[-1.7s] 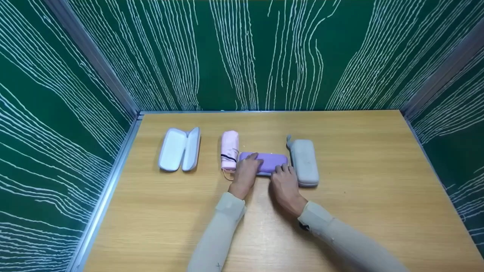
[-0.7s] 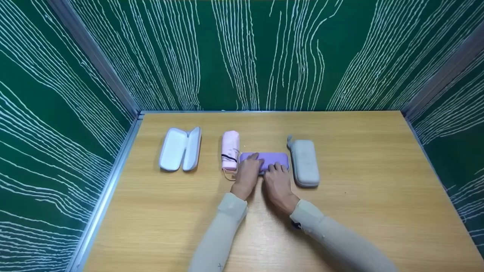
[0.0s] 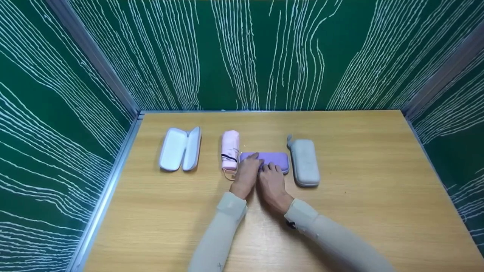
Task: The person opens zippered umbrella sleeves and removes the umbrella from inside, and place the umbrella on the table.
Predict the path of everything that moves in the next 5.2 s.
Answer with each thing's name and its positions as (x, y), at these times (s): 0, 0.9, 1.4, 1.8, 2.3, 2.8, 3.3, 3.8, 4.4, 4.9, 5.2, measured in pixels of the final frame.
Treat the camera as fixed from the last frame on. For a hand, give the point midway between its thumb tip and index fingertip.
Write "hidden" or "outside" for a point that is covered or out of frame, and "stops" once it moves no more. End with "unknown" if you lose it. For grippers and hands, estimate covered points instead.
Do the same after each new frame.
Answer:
right hand: (273, 170) (270, 170) (274, 172) (280, 163) (281, 162) (282, 162) (281, 165) (278, 169) (278, 170) stops

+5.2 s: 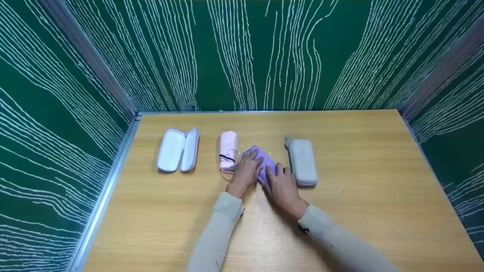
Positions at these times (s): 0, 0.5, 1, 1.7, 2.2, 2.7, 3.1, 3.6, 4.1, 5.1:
left hand: (272, 161) (273, 161) (273, 161) (275, 161) (275, 163) (279, 166) (281, 169) (278, 167) (271, 164) (272, 164)
right hand: (275, 173) (274, 175) (272, 176) (271, 177) (275, 178) (284, 178) stops

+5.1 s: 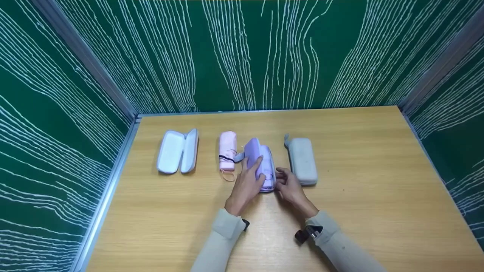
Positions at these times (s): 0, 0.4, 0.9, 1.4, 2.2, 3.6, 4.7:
purple zippered umbrella case: (259, 165) (258, 165) (256, 165) (256, 163) (255, 158) (255, 155) (254, 152)
folded lavender umbrella: (266, 166) (266, 166) (266, 166) (263, 163) (265, 158) (266, 155) (264, 151)
left hand: (271, 164) (266, 160) (256, 160) (251, 160) (248, 156) stops
right hand: (286, 175) (287, 175) (286, 175) (288, 171) (288, 164) (274, 158) (272, 152)

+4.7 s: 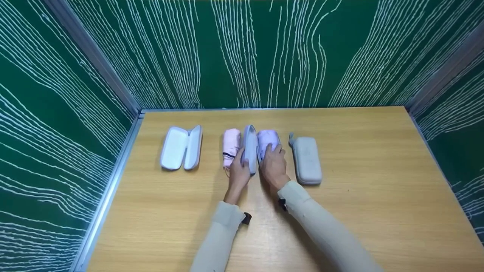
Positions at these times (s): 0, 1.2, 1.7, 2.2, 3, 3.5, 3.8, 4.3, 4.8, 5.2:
folded lavender umbrella: (269, 150) (270, 149) (271, 148) (273, 149) (274, 160) (271, 176) (269, 181) (269, 187) (265, 191) (265, 191)
right hand: (277, 150) (277, 149) (280, 148) (282, 149) (285, 164) (284, 179) (282, 185) (282, 191) (274, 196) (272, 197)

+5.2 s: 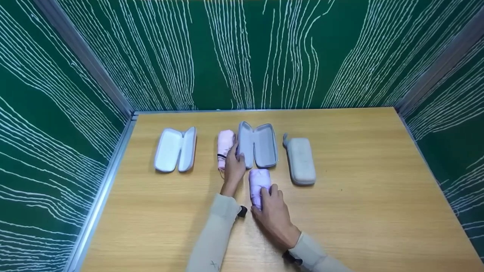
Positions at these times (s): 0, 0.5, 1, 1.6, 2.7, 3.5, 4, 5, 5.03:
left hand: (249, 145) (253, 146) (278, 154) (305, 167) (321, 172) (321, 175) (320, 178) stops
right hand: (268, 197) (271, 195) (296, 182) (324, 175) (335, 167) (335, 160) (334, 153) (328, 143) (327, 143)

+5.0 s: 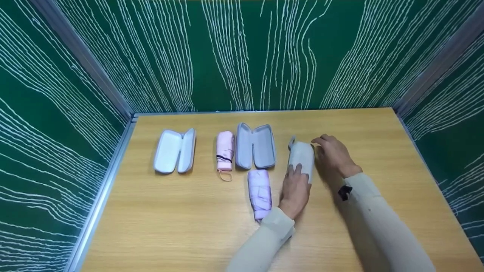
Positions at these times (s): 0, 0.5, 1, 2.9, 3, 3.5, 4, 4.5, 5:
right hand: (325, 144) (321, 142) (318, 143) (316, 147) stops

